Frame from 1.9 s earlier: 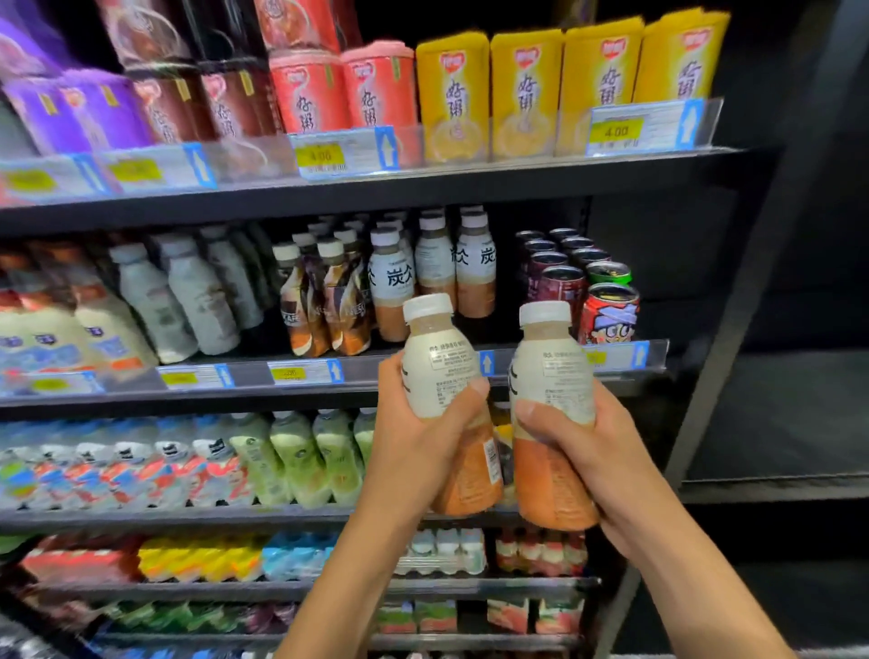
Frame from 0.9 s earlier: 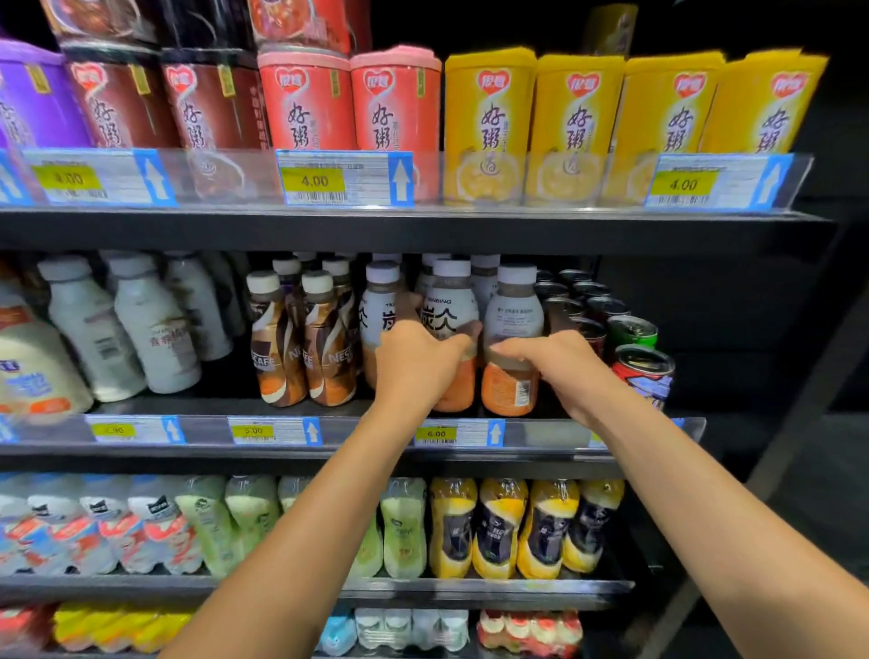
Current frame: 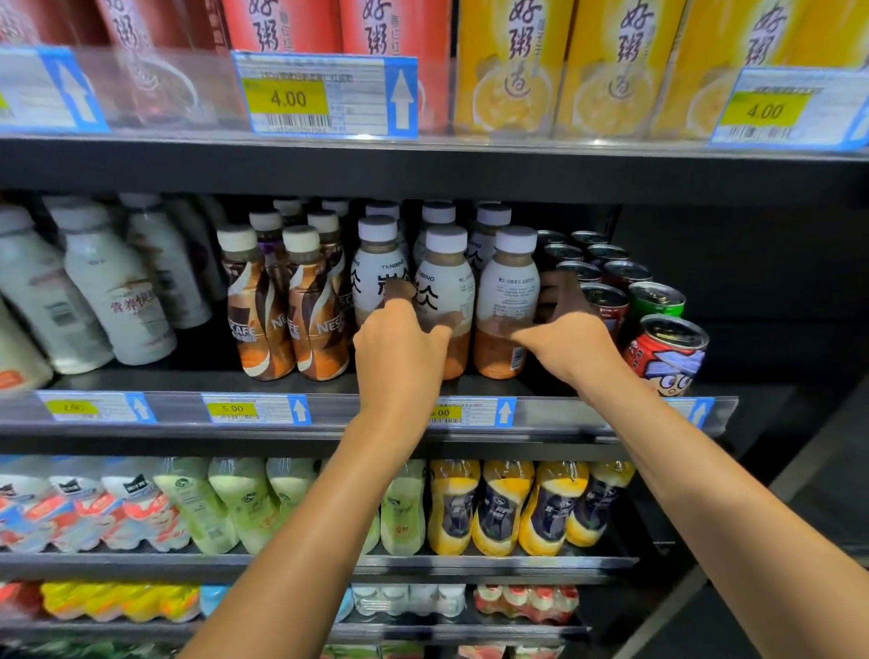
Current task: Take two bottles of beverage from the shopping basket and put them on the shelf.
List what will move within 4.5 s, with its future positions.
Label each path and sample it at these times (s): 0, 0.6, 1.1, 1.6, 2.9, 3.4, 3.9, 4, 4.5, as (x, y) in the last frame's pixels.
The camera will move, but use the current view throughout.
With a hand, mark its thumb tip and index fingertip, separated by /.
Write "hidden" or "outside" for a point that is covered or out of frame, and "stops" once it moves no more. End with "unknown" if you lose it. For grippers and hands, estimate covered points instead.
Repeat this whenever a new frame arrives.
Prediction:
white and orange latte bottle: (444, 302) (440, 289) (438, 289) (438, 279) stops
white and orange latte bottle: (506, 303) (496, 293) (494, 293) (495, 273) stops
left hand: (440, 319)/(413, 337) (420, 313)/(413, 320) (427, 308)/(410, 331) (612, 449)/(580, 461) outside outside outside outside outside
right hand: (488, 324)/(530, 286) (482, 315)/(524, 274) (491, 308)/(534, 272) (709, 523)/(705, 534) outside outside outside outside outside

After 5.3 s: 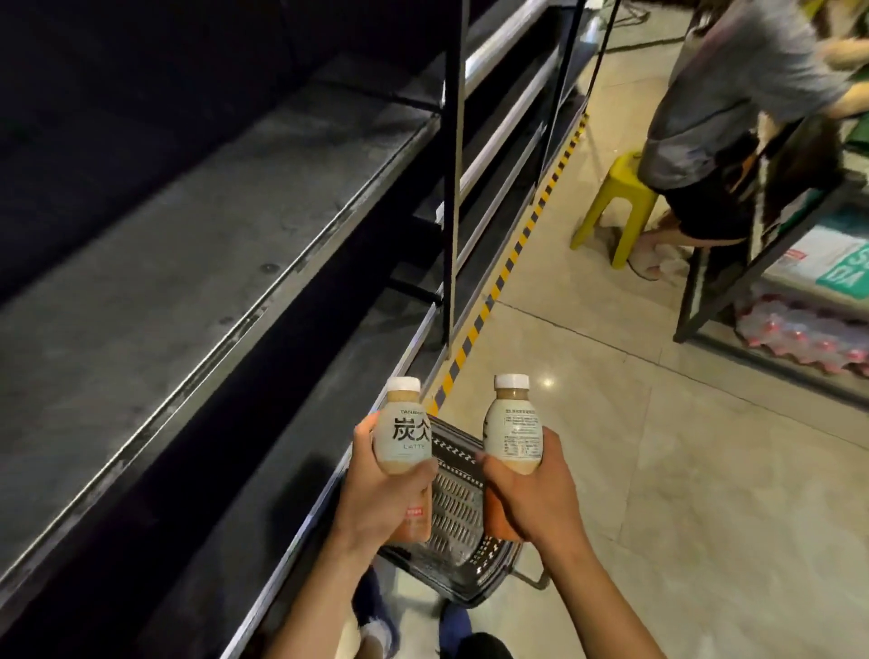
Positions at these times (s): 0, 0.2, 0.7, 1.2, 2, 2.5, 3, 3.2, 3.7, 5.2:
white and orange latte bottle: (405, 459) (307, 500) hidden hidden hidden hidden hidden hidden hidden hidden
white and orange latte bottle: (512, 457) (455, 460) outside hidden hidden hidden hidden hidden hidden hidden
left hand: (437, 469)/(402, 420) (352, 492)/(299, 440) unknown
right hand: (479, 455)/(517, 427) (417, 471)/(452, 429) outside unknown

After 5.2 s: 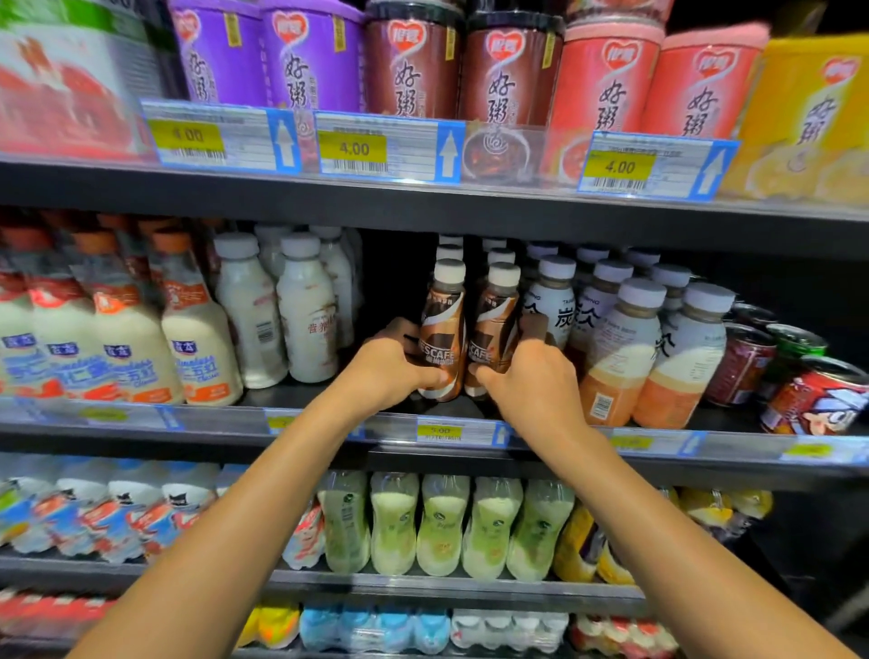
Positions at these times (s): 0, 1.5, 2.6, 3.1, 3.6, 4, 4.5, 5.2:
left hand: (445, 380)/(427, 346) (454, 383)/(427, 335) (454, 382)/(431, 336) (454, 383)/(431, 338) (561, 327)/(531, 309) (669, 381)/(573, 352) (651, 391)/(587, 361) (646, 398)/(586, 373)
right hand: (474, 361)/(512, 377) (477, 369)/(514, 366) (485, 370)/(519, 350) (484, 372)/(516, 353) (669, 323)/(670, 316) (670, 381)/(718, 357) (677, 386)/(701, 344) (674, 382)/(700, 336)

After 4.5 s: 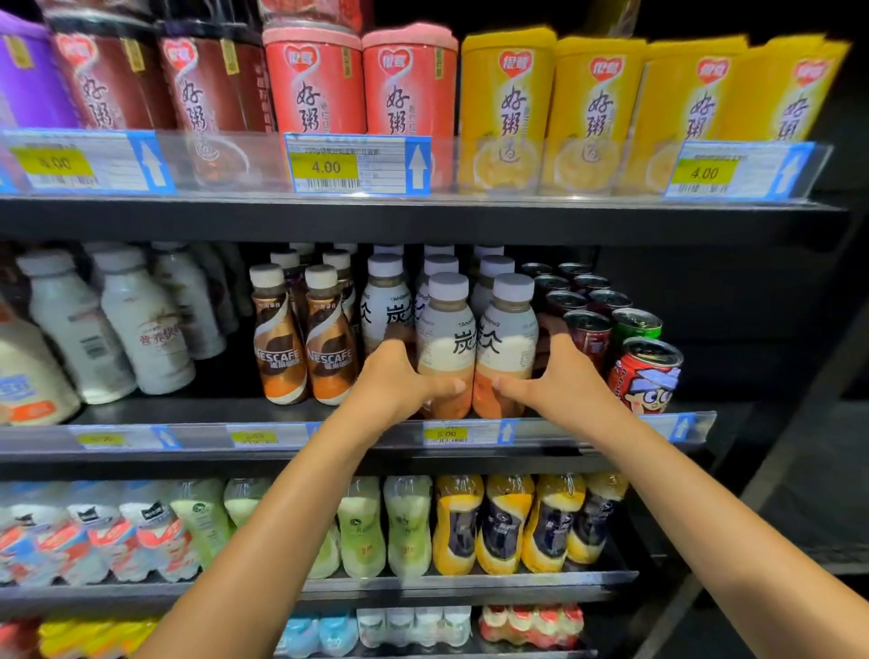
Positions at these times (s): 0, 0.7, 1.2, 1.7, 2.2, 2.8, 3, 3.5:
right hand: (492, 377)/(528, 334) (486, 373)/(520, 326) (491, 376)/(516, 331) (486, 376)/(510, 327) (488, 377)/(515, 326) stops

